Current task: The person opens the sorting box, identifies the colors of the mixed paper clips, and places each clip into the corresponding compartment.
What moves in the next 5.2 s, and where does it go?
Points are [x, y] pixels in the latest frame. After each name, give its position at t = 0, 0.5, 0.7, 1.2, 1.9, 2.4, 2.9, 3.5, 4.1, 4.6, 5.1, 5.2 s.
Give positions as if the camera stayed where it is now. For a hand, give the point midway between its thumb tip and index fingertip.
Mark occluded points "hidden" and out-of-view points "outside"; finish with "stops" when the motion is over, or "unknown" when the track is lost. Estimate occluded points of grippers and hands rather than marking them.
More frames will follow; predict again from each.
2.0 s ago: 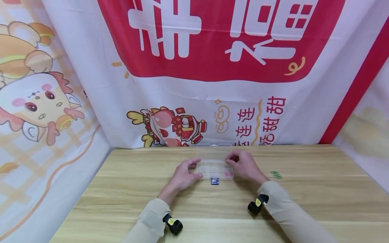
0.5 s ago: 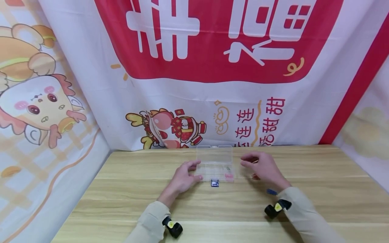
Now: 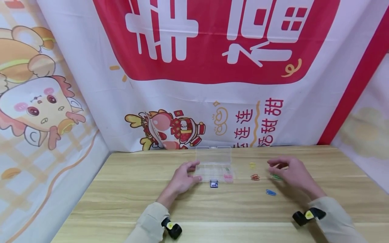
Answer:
green paper clip: [274, 174] [274, 174] [274, 174] [274, 175] [273, 175] [273, 174] [271, 170] [252, 165] [234, 163] [227, 165] [227, 169] [227, 169]
right hand: [264, 166] [270, 174] [272, 174] [273, 175] [272, 174] [272, 173] [269, 170] [250, 165] [233, 162] [226, 163] [227, 163] [230, 162]

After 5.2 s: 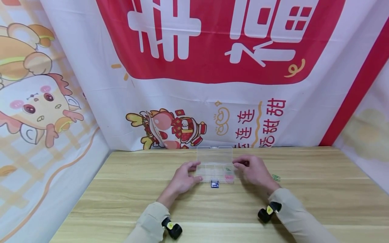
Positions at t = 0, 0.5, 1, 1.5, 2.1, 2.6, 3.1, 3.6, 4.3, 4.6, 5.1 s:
green paper clip: [278, 178] [278, 178] [278, 178] [278, 178] [274, 177] [274, 177] [276, 177] [277, 174] [261, 164] [251, 162] [238, 163]
right hand: [231, 163] [256, 165] [275, 175] [276, 178] [271, 177] [272, 177] [273, 176] [276, 173] [260, 163] [250, 161] [237, 162]

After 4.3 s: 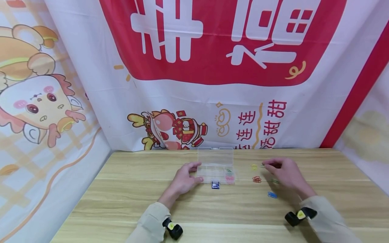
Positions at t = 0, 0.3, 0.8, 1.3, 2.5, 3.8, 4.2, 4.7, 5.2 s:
green paper clip: [262, 165] [252, 163] [239, 164] [230, 166] [229, 171] stops
right hand: [260, 164] [250, 162] [238, 163] [229, 165] [260, 168] [271, 180] stops

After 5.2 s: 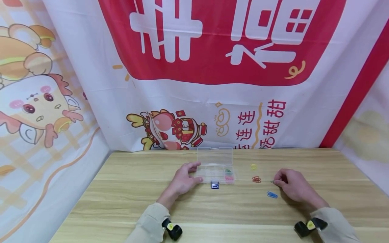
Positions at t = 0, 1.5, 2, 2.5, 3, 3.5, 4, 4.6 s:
green paper clip: [273, 182] [232, 165] [226, 168] stops
right hand: [271, 181] [230, 164] [225, 167] [236, 166] [260, 170] [264, 173] [256, 174] [253, 177]

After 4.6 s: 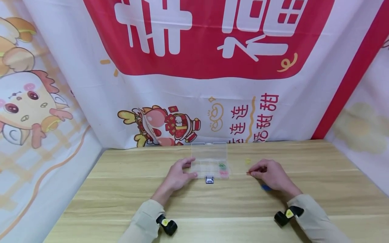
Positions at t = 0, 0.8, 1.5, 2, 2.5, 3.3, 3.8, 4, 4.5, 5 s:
red paper clip: [249, 172] [248, 170] [239, 163] [223, 159] [214, 162] [214, 165] stops
right hand: [246, 171] [247, 169] [238, 162] [222, 159] [212, 161] [215, 159] [239, 158] [245, 163] [246, 169] [246, 170]

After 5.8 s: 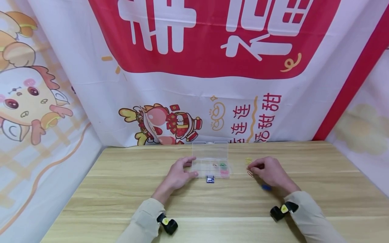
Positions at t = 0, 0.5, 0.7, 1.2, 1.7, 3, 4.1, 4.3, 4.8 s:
red paper clip: [247, 169] [231, 161] [224, 161] [214, 161] [213, 162] [215, 165] stops
red paper clip: [250, 174] hidden hidden hidden hidden hidden [248, 173] [246, 171] [232, 161]
right hand: [245, 168] [230, 161] [223, 161] [212, 161] [210, 162] [244, 168] [245, 173] [243, 170] [231, 160]

